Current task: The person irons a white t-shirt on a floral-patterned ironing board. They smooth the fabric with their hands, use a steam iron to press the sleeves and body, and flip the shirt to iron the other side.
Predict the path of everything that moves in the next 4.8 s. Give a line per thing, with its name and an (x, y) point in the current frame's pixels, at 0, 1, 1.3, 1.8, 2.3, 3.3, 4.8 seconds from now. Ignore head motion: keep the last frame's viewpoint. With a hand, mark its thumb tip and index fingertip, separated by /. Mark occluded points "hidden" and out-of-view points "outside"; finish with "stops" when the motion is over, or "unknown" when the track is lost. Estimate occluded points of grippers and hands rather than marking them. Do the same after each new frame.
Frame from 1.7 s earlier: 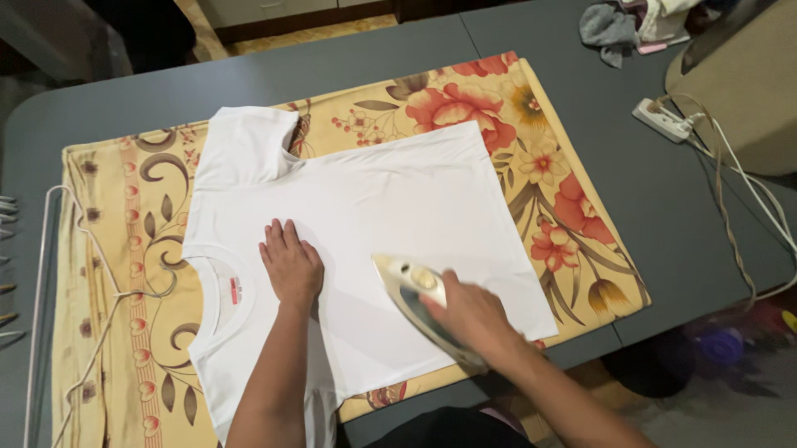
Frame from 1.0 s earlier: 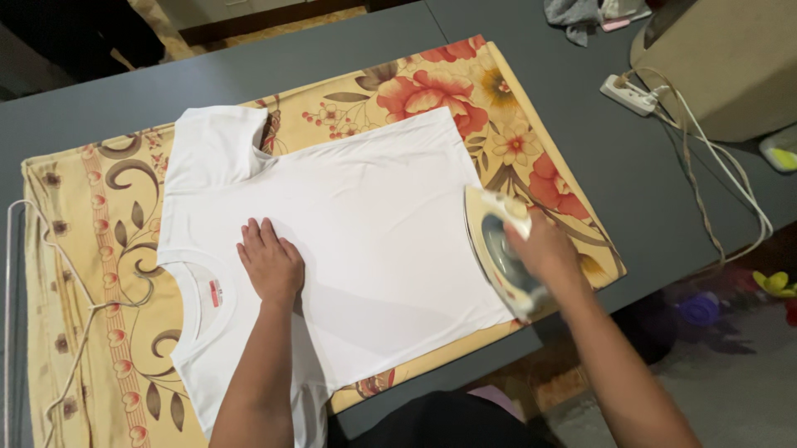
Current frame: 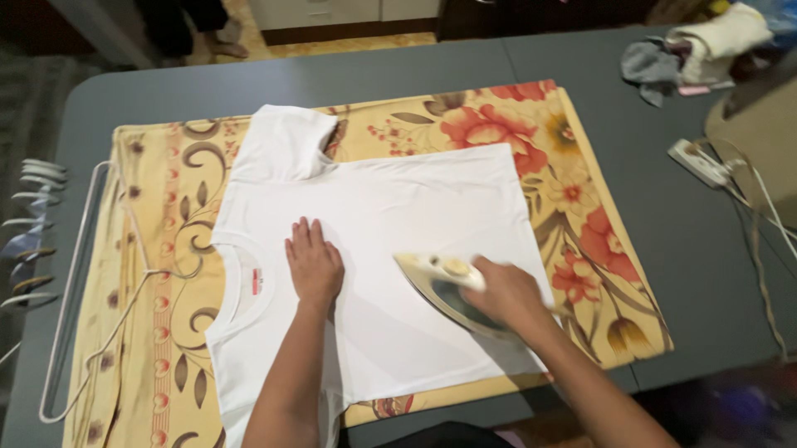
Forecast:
cream steam iron: (457, 294) (405, 189) (397, 181) (395, 176) (472, 212) (487, 204) (534, 188)
left hand: (328, 244)/(314, 221) (336, 242)/(320, 218) (337, 241)/(321, 217) (337, 234)/(321, 211) (377, 212)/(361, 187) (373, 209)/(353, 181) (376, 211)/(354, 181)
right hand: (466, 293)/(476, 267) (408, 177)/(414, 157) (399, 169)/(409, 154) (396, 164)/(407, 148) (479, 202)/(491, 179) (495, 196)/(509, 178) (543, 178)/(557, 170)

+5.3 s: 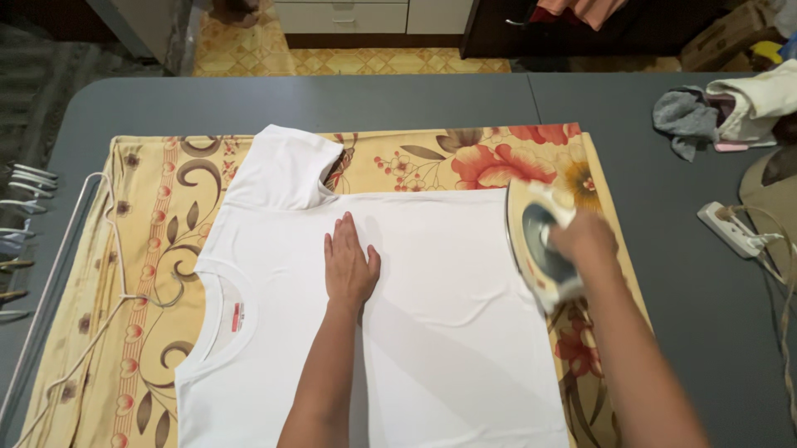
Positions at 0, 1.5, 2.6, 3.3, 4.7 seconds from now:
cream steam iron: (544, 240) (484, 221) (400, 216) (412, 241) (493, 234)
left hand: (370, 249)/(346, 215) (371, 251)/(344, 219) (352, 251)/(339, 218) stops
right hand: (552, 233)/(568, 222) (490, 210)/(508, 199) (402, 207)/(413, 189) (418, 230)/(430, 214) (497, 226)/(512, 211)

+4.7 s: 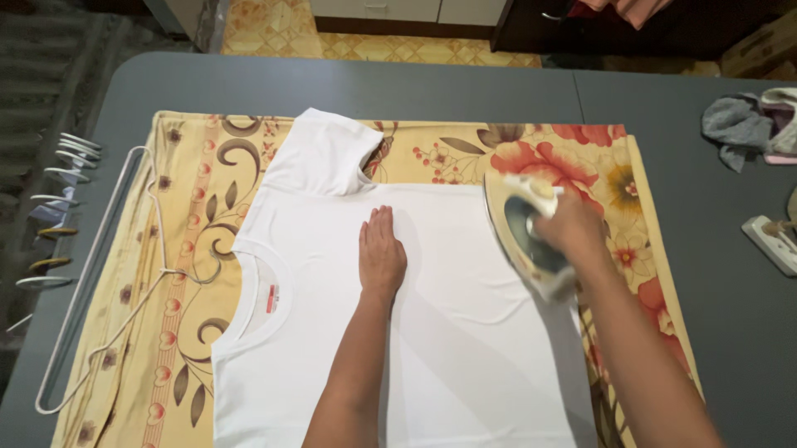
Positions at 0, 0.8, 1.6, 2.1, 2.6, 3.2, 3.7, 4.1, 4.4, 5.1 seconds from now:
cream steam iron: (530, 233) (579, 250) (582, 227) (445, 224) (440, 213) (552, 242) (557, 273) (450, 333) (523, 343) (576, 362)
left hand: (390, 241)/(386, 209) (390, 241)/(387, 210) (390, 244)/(387, 212) (389, 263)/(366, 233) (388, 263)/(364, 233) (388, 264)/(366, 233) (359, 267)/(320, 239) (380, 301)/(350, 272) (386, 313)/(355, 279) (385, 315)/(355, 281)
right hand: (537, 225)/(552, 210) (587, 241)/(607, 232) (589, 219)/(607, 208) (453, 214)/(457, 192) (452, 203)/(457, 189) (565, 236)/(573, 215) (555, 254)/(579, 251) (450, 317)/(480, 314) (526, 311)/(558, 313) (589, 336)/(614, 338)

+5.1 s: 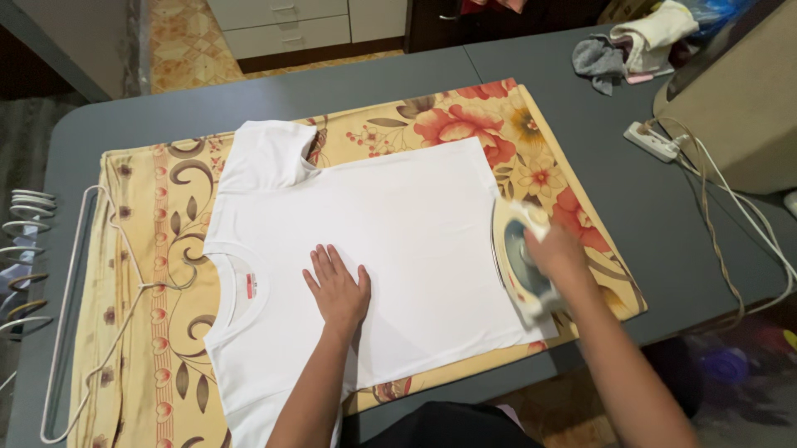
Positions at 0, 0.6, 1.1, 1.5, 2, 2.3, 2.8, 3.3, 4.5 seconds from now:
cream steam iron: (526, 259) (532, 245) (477, 211) (492, 213) (531, 230) (457, 222) (526, 256) (552, 284) (527, 295)
left hand: (361, 269)/(327, 247) (364, 275)/(330, 253) (376, 289)/(338, 279) (379, 293)/(340, 286) (382, 294)/(344, 286) (386, 300)/(352, 291) (401, 315)/(368, 302) (401, 314)/(374, 300) (392, 324)/(364, 312)
right hand: (527, 232)/(548, 231) (534, 237)/(534, 209) (473, 205)/(454, 183) (493, 204)/(475, 191) (528, 219)/(510, 202) (453, 210)/(432, 197) (519, 242)/(505, 232) (551, 267)/(537, 264) (511, 279)/(503, 258)

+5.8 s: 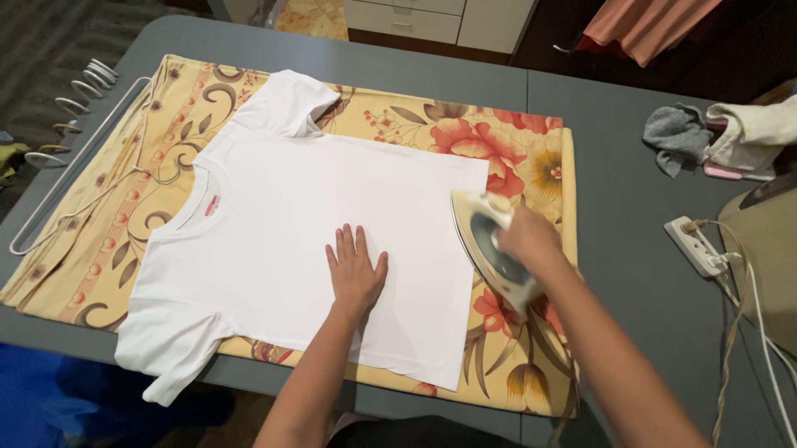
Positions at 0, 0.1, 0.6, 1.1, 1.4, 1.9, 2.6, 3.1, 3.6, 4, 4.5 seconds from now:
cream steam iron: (493, 249) (504, 262) (572, 170) (581, 219) (574, 215) stops
white t-shirt: (318, 243) (318, 243) (318, 243) (318, 243) (318, 243) (318, 243) (343, 235) (303, 275) (298, 295) (313, 249) (314, 94)
left hand: (384, 254)/(356, 228) (384, 254)/(356, 228) (386, 257)/(357, 228) (347, 252)/(333, 223) (281, 240)/(282, 222) (250, 181)/(249, 173) (241, 134)/(236, 134) (136, 261)/(149, 258) (167, 266)/(183, 262) (215, 139)/(229, 139) (142, 89)/(170, 87)
right hand: (501, 236)/(515, 227) (515, 252)/(525, 237) (570, 181)/(598, 180) (566, 242)/(593, 247) (516, 271)/(541, 274) (462, 196)/(484, 186) (481, 194)/(486, 194) (490, 336)/(484, 329) (440, 316)/(440, 314) (458, 189)/(447, 182) (505, 158)/(506, 129)

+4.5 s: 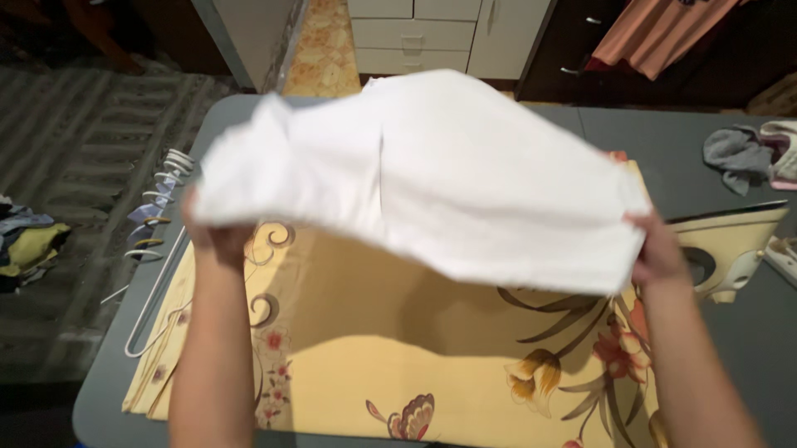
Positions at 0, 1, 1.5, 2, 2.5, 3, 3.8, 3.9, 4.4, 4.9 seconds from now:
cream steam iron: (722, 251) (722, 251) (722, 251) (722, 251) (722, 251) (722, 251) (722, 251) (722, 251) (705, 244) (605, 271)
white t-shirt: (423, 180) (420, 281) (410, 294) (414, 294) (420, 281) stops
left hand: (245, 196)/(265, 186) (303, 336)/(301, 334) (266, 389)/(243, 388) (265, 378)/(246, 368) (410, 267)/(393, 236) (320, 223)/(293, 206) (408, 314)/(365, 289) (455, 322)/(414, 290) (632, 392)/(609, 343) (427, 308)/(384, 288)
right hand: (626, 215)/(612, 182) (586, 344)/(602, 331) (581, 351)/(605, 338) (581, 360)/(603, 349) (490, 259)/(500, 230) (521, 226)/(546, 207) (601, 363)/(646, 350) (633, 348)/(675, 337) (671, 275)/(684, 268) (618, 270)/(618, 247)

